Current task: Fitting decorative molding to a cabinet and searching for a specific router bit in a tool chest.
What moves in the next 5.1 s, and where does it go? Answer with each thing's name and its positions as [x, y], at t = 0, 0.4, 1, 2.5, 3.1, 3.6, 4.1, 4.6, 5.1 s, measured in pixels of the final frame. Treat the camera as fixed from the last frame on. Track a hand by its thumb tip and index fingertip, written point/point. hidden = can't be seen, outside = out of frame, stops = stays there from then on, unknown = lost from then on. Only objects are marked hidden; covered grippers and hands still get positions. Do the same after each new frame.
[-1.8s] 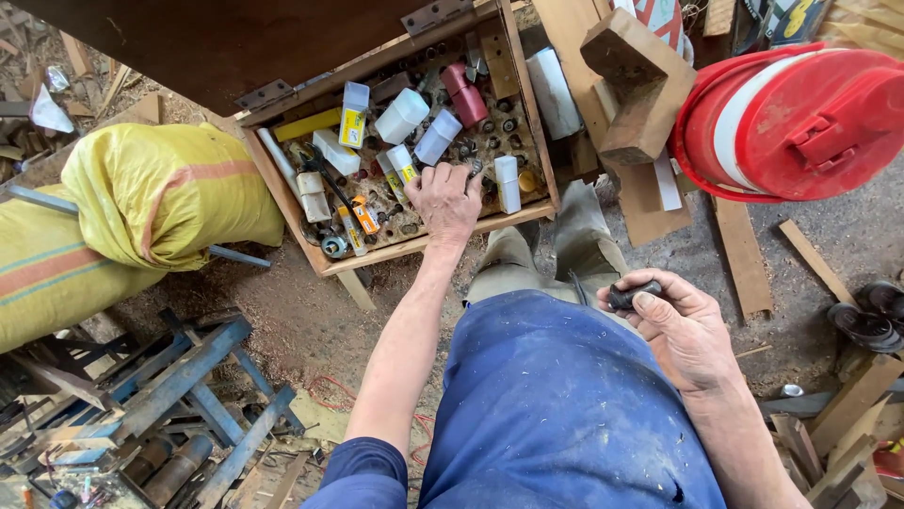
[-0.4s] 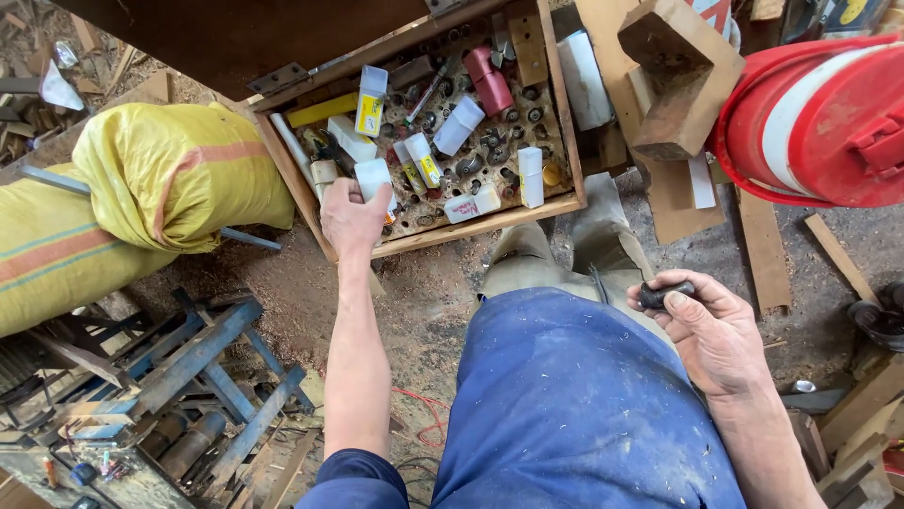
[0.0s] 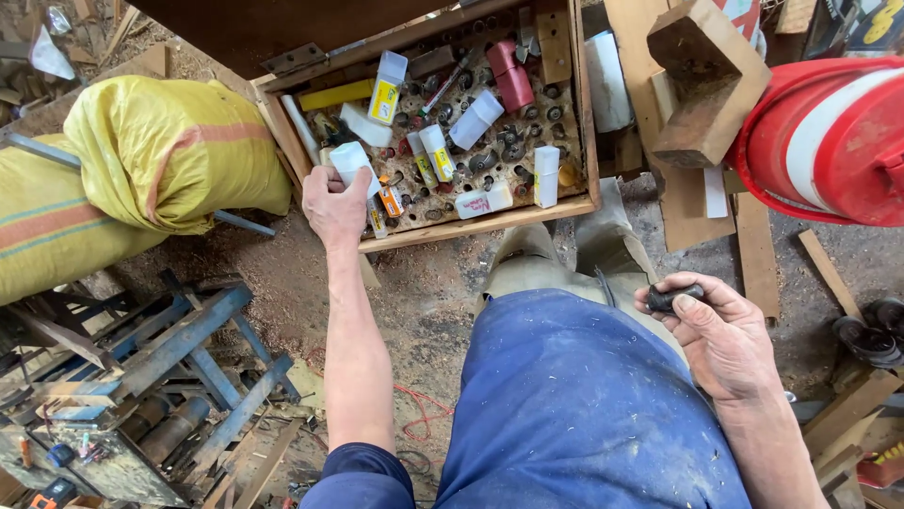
black metal collet sleeve: [674, 297] [675, 301] [678, 301] [653, 297] [650, 296] [656, 295] [659, 298] [664, 302] [669, 300]
wide white plastic bit case: [355, 168] [348, 165] [347, 160] [362, 149] [362, 149] [362, 148] [296, 162] [363, 166] [376, 159]
left hand: [362, 172]/[344, 185] [354, 166]/[342, 188] [349, 161]/[339, 181] [323, 229]/[333, 217] [346, 185]/[325, 198] [388, 158]/[331, 127] [301, 160]/[269, 147] [365, 159]/[341, 152] [540, 180]/[520, 147]
right hand: [677, 299]/[667, 285] [680, 303]/[667, 287] [685, 305]/[672, 286] [656, 297]/[646, 282] [654, 298]/[643, 282] [662, 295]/[649, 281] [665, 299]/[653, 283] [670, 302]/[658, 287] [675, 301]/[663, 284]

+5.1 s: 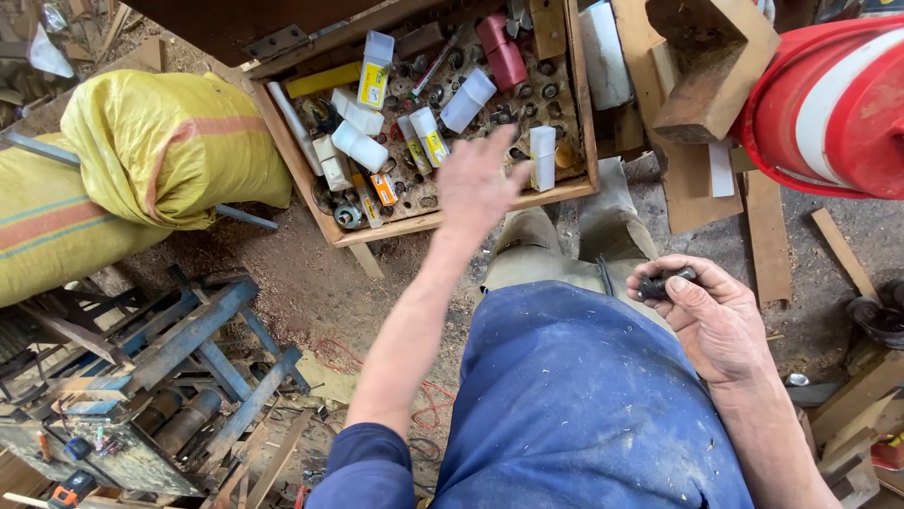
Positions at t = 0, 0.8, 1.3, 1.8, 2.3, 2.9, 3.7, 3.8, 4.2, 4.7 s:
black metal collet sleeve: [665, 283] [687, 283] [687, 282] [678, 279] [670, 276] [670, 273] [665, 270] [667, 268] [664, 262] [659, 260]
tall translucent white bit case: [542, 157] [450, 108] [499, 109] [476, 133] [539, 152] stops
bluish bit case with yellow label: [468, 100] [468, 100] [468, 100] [468, 100] [473, 93] [324, 79] [467, 96] stops
large yellow-labelled bit case with bluish cap: [374, 69] [374, 69] [374, 69] [374, 69] [374, 69] [374, 69] [374, 69] [370, 70] [340, 73] [341, 55]
left hand: [531, 162]/[510, 129] [454, 110]/[426, 75] [502, 116]/[484, 75] [485, 138]/[462, 104] [469, 116]/[453, 90] [328, 91]/[313, 82] [384, 96]/[352, 79] [378, 92]/[357, 84] [340, 92]/[317, 64] [434, 106]/[428, 93]
right hand: [671, 284]/[658, 267] [694, 285]/[683, 267] [696, 283]/[684, 266] [685, 279]/[673, 263] [676, 277]/[663, 261] [675, 273]/[661, 258] [671, 270]/[660, 254] [673, 270]/[663, 253] [671, 263]/[659, 247] [663, 259]/[652, 244]

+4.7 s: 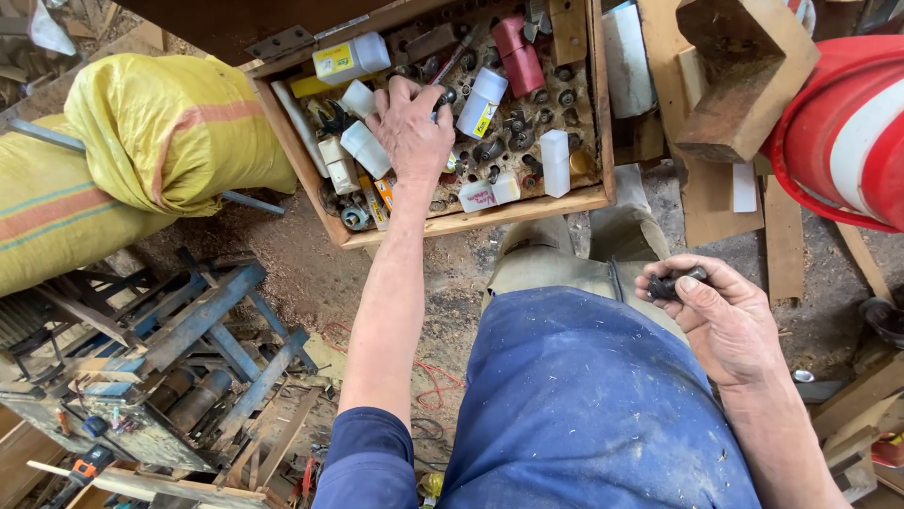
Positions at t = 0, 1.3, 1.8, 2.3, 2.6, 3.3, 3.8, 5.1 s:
black metal collet sleeve: [675, 283] [655, 286] [655, 282] [647, 278] [642, 280] [615, 289] [657, 321] [691, 347]
conical router bit: hidden hidden hidden hidden hidden [551, 291] [599, 316] [627, 330]
narrow white plastic bit case: [359, 99] [370, 113] [347, 111] [364, 106] stops
small white bit case with yellow label: [440, 156] [440, 156] [440, 156] [442, 168] [457, 175] stops
left hand: [445, 107]/[439, 93] [406, 122]/[360, 86] [348, 116]/[334, 101] [452, 152]/[432, 145] [453, 132]/[450, 121] [526, 294]/[534, 286] [580, 317]/[590, 311] [609, 328]/[620, 330]
right hand: [680, 283]/[668, 265] [659, 286]/[647, 270] [655, 281]/[645, 265] [650, 278]/[638, 263] [642, 278]/[634, 263] [600, 298]/[593, 277] [612, 328]/[626, 306] [634, 339]/[652, 346]

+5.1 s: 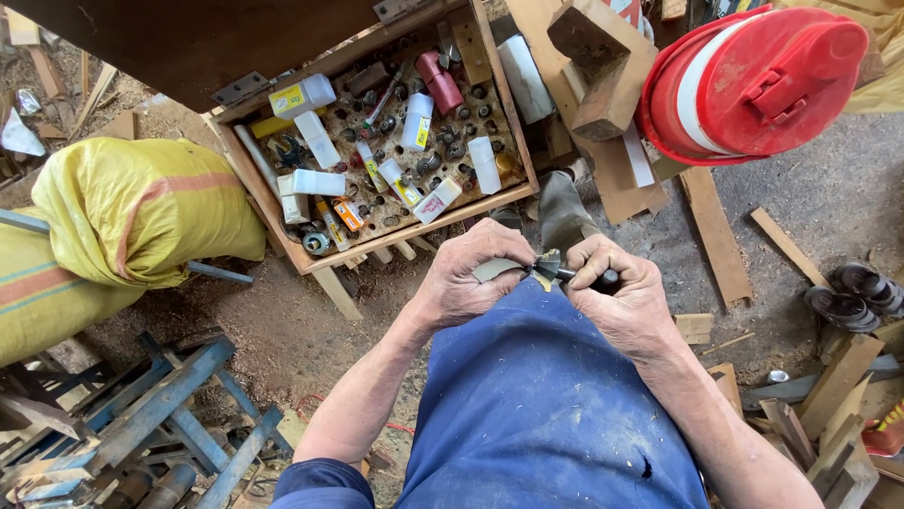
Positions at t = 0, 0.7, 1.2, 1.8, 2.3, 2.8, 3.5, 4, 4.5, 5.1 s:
black metal collet sleeve: [606, 280] [604, 275] [593, 302] [598, 306] [599, 305] [601, 281] [600, 273] [604, 267] [549, 274] hidden
conical router bit: [548, 270] [551, 267] [557, 272] [565, 273] [572, 269] [598, 242] [617, 234] [626, 234] [656, 237] [659, 254]
left hand: [529, 266]/[535, 260] [534, 264]/[538, 252] [540, 267]/[547, 256] [548, 271]/[554, 259] [547, 261]/[559, 251] [548, 256]/[552, 242] [600, 284]/[595, 268] [606, 276]/[600, 253] [527, 278]/[538, 260] [385, 154]/[379, 154]
right hand: [561, 286]/[574, 285] [564, 285]/[583, 273] [577, 272]/[577, 266] [586, 272]/[572, 270] [589, 267]/[574, 266] [602, 250]/[580, 244] [621, 240]/[600, 237] [624, 243]/[601, 244] [656, 249]/[631, 236] [663, 268]/[639, 258]

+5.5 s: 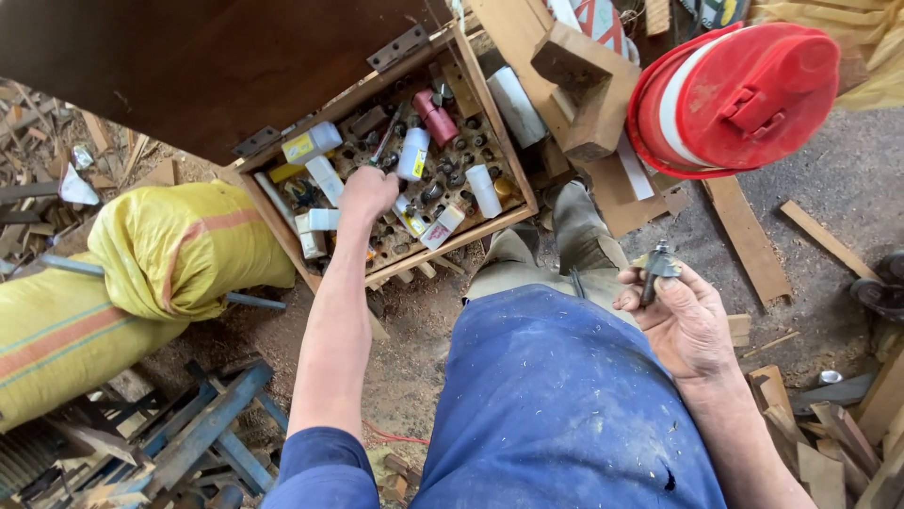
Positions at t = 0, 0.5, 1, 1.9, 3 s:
conical router bit: [657, 269] [598, 275] [604, 291] [609, 425] outside
wooden tool chest lid: [212, 59] [212, 59] [313, 113] [378, 148] [378, 148]
right hand: [658, 282]/[642, 269] [604, 290]/[618, 284] [600, 309]/[611, 272] [612, 430]/[637, 413] outside

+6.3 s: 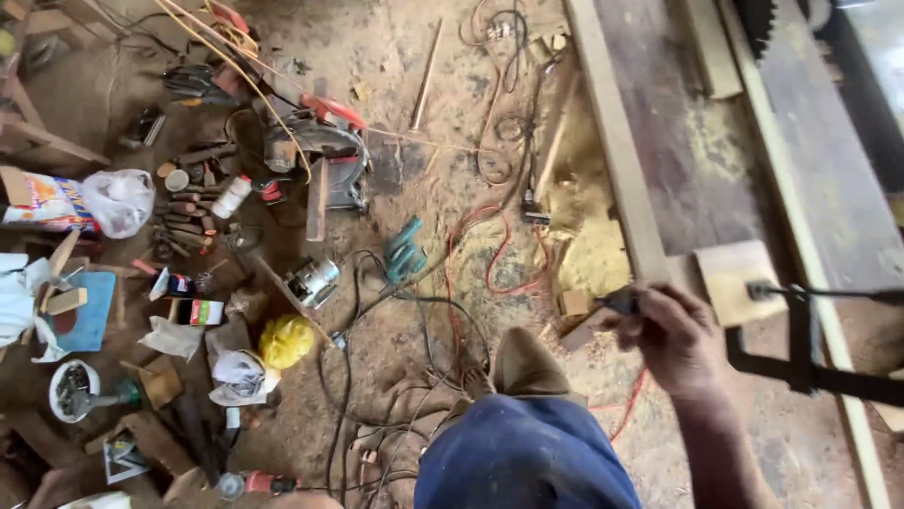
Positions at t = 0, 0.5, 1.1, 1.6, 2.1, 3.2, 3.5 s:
conical router bit: [619, 301] [658, 113] [674, 80] [674, 87] [677, 86] [677, 86] hidden
right hand: [647, 294]/[633, 294] [675, 109]/[665, 112] [669, 90]/[679, 87] [667, 107]/[685, 94] outside outside outside

